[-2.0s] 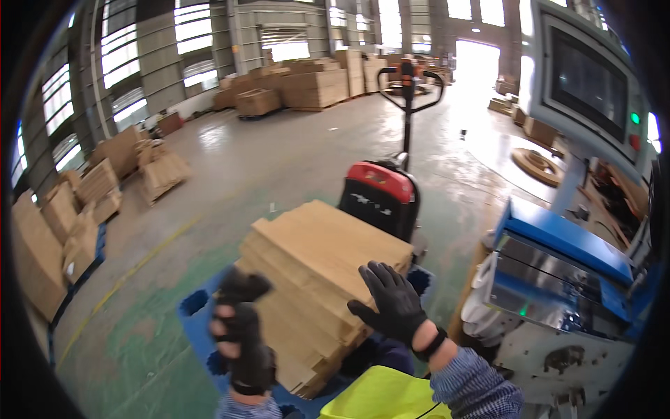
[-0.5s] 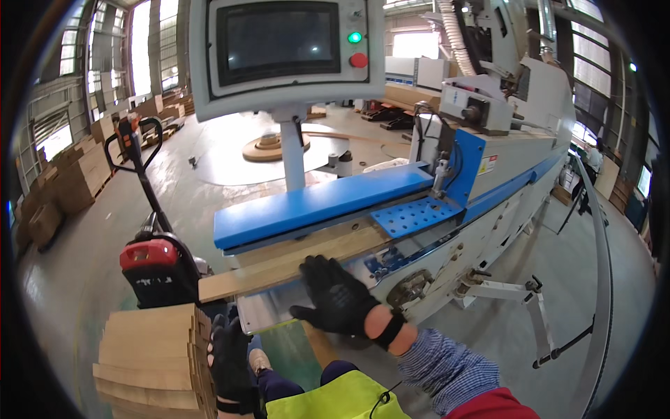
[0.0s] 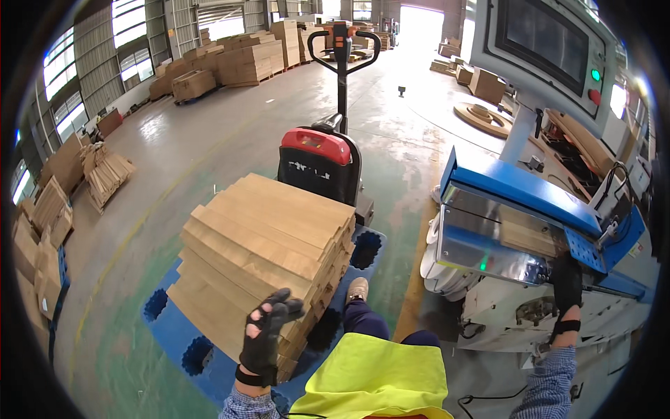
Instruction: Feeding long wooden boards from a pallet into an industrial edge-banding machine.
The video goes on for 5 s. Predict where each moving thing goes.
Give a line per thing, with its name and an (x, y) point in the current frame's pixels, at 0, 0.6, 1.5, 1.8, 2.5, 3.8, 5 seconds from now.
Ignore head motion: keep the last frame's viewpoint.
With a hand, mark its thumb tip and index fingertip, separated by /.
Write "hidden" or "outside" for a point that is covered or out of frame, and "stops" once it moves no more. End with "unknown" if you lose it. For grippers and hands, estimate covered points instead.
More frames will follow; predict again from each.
long wooden board: (247, 257) (240, 260) (503, 234) (506, 226) (508, 229) hidden hidden
long wooden board: hidden hidden hidden hidden (243, 268) (261, 269) (513, 232)
left hand: (284, 306)/(290, 295) (232, 304)/(238, 292) (411, 230)/(417, 225) (328, 250)/(326, 231) (248, 260)/(215, 272) (272, 272)/(272, 253) (220, 252)/(208, 243)
right hand: (551, 273)/(557, 261) (287, 275)/(295, 250) (443, 290)/(481, 252) (468, 266)/(493, 236) (526, 260)/(532, 246) (350, 307)/(353, 268) (516, 272)/(524, 248)

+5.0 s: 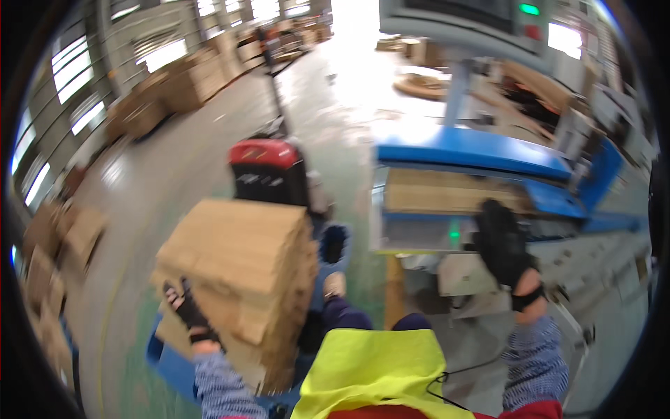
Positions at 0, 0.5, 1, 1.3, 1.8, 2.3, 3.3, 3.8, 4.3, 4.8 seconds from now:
long wooden board: (466, 198) (455, 197) (480, 204) (512, 207) hidden hidden hidden hidden hidden hidden
long wooden board: hidden (205, 316) (190, 275) (361, 215) (444, 205) (456, 203) (462, 203) (457, 204) (504, 203) hidden
long wooden board: hidden hidden hidden hidden hidden hidden (174, 209) (365, 250) (386, 225) (435, 199)
left hand: (188, 284)/(176, 278) (197, 306)/(195, 312) (196, 294)/(197, 286) (291, 271)/(302, 251) (362, 239)/(362, 208) (203, 312)/(192, 309) (193, 302)/(183, 289) (262, 271)/(272, 255) (319, 245)/(338, 227) (240, 276)/(234, 262)
right hand: (480, 239)/(482, 212) (485, 234)/(486, 208) (505, 230)/(510, 209) (522, 236)/(528, 221) (411, 260)/(441, 217) (489, 231)/(489, 214) (484, 236)/(489, 218) (481, 239)/(491, 218) (487, 258)/(504, 229) (451, 232)/(460, 202)

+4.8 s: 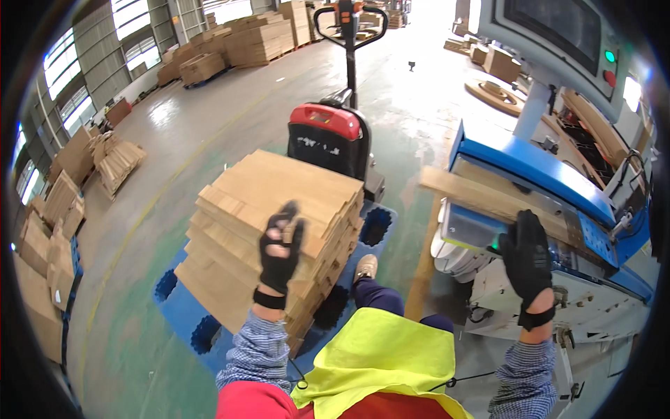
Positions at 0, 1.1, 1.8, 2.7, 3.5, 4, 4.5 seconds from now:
long wooden board: (502, 204) (522, 219) (515, 214) hidden hidden hidden hidden
long wooden board: hidden (229, 255) (362, 188) (488, 209) (500, 202) (525, 211) (524, 215)
long wooden board: hidden hidden hidden hidden (240, 271) (241, 272) (207, 266)
left hand: (294, 229)/(291, 213) (228, 260)/(224, 256) (270, 219)/(277, 201) (445, 209)/(462, 197) (234, 274)/(231, 273) (253, 273)/(245, 279) (208, 290)/(202, 281)
right hand: (509, 240)/(523, 214) (527, 252)/(545, 232) (526, 250)/(544, 229) (473, 284)/(510, 246) (531, 246)/(538, 228) (552, 243)/(557, 237) (512, 247)/(526, 229)

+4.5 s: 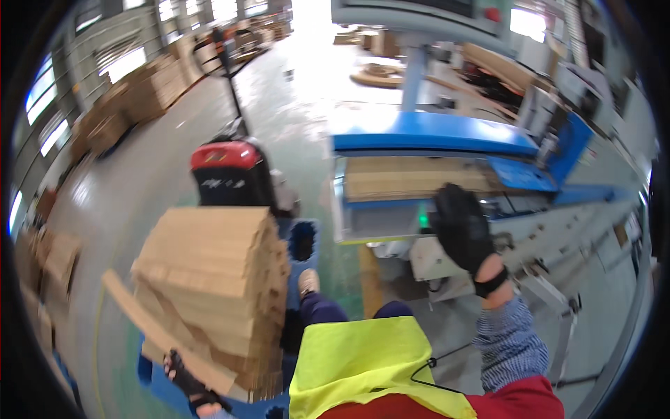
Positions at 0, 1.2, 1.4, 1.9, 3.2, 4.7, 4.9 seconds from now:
long wooden board: (165, 337) (380, 201) (392, 186) (376, 184) (419, 187) hidden hidden
long wooden board: hidden hidden hidden hidden (131, 318) (395, 185) (382, 186)
left hand: (177, 360)/(169, 353) (317, 226)/(331, 201) (302, 243)/(302, 212) (190, 346)/(186, 343) (159, 359)/(152, 347) (205, 276)/(197, 256) (169, 338)/(163, 328)
right hand: (427, 220)/(437, 196) (366, 285)/(393, 226) (377, 233)/(408, 188) (384, 229)/(392, 195) (442, 219)/(448, 201) (388, 222)/(416, 185) (373, 235)/(398, 191)

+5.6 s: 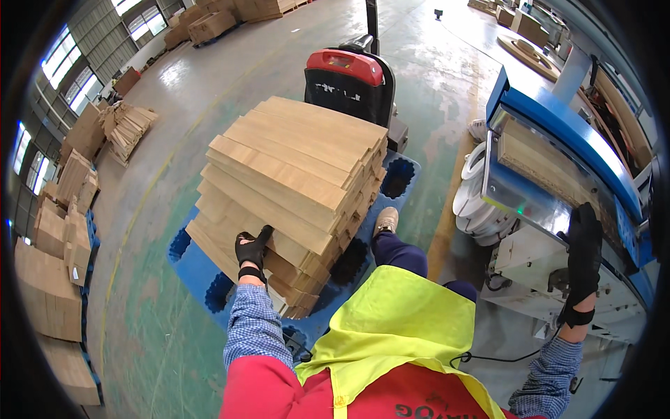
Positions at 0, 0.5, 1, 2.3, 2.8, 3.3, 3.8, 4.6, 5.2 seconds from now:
long wooden board: (553, 178) (568, 188) (555, 182) hidden hidden hidden hidden hidden hidden
long wooden board: (249, 225) (240, 232) (257, 108) (525, 156) (541, 171) (549, 176) (552, 177) (580, 204) hidden
long wooden board: hidden hidden hidden hidden (253, 227) (252, 230) (178, 216) (467, 177) (549, 180)
left hand: (267, 227)/(254, 236) (219, 253)/(214, 246) (206, 200)/(200, 185) (230, 211)/(231, 200) (256, 231)/(247, 234) (261, 229)/(253, 237) (200, 247)/(201, 239) (367, 157)/(392, 136) (396, 174)/(408, 153)
right hand: (574, 219)/(577, 216) (571, 227)/(578, 211) (561, 228)/(576, 214) (529, 209)/(543, 187) (571, 223)/(576, 208) (578, 221)/(579, 216) (574, 226)/(582, 213) (595, 245)/(604, 236) (519, 218)/(550, 196)

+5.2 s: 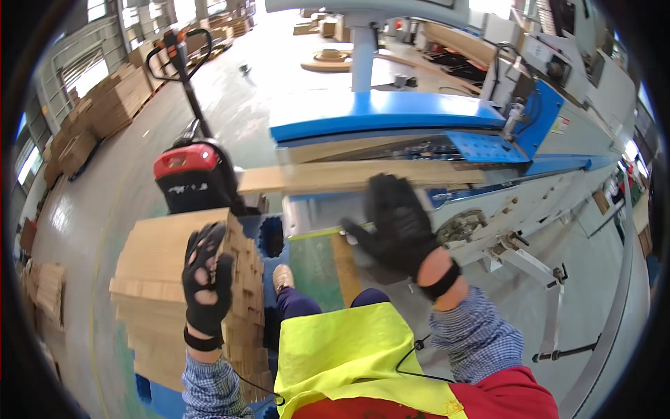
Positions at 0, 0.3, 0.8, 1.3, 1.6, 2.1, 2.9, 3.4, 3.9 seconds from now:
long wooden board: (361, 175) (378, 174) (359, 169) (360, 168) (383, 164) (382, 162) (469, 157) hidden hidden
long wooden board: hidden hidden hidden hidden (176, 320) (176, 320) (219, 262) (366, 183) (353, 166)
left hand: (224, 254)/(224, 233) (142, 362)/(136, 348) (131, 342)/(125, 331) (157, 363)/(158, 354) (164, 352)/(160, 344) (183, 319)/(184, 326) (155, 316)/(154, 295) (277, 222)/(284, 192) (161, 339)/(159, 332)
right hand: (352, 225)/(379, 184) (353, 242)/(375, 199) (347, 199)/(377, 164) (359, 215)/(367, 190) (424, 191)/(424, 174) (428, 187)/(424, 173) (433, 229)/(442, 195) (340, 240)/(368, 187) (394, 198)/(393, 173)

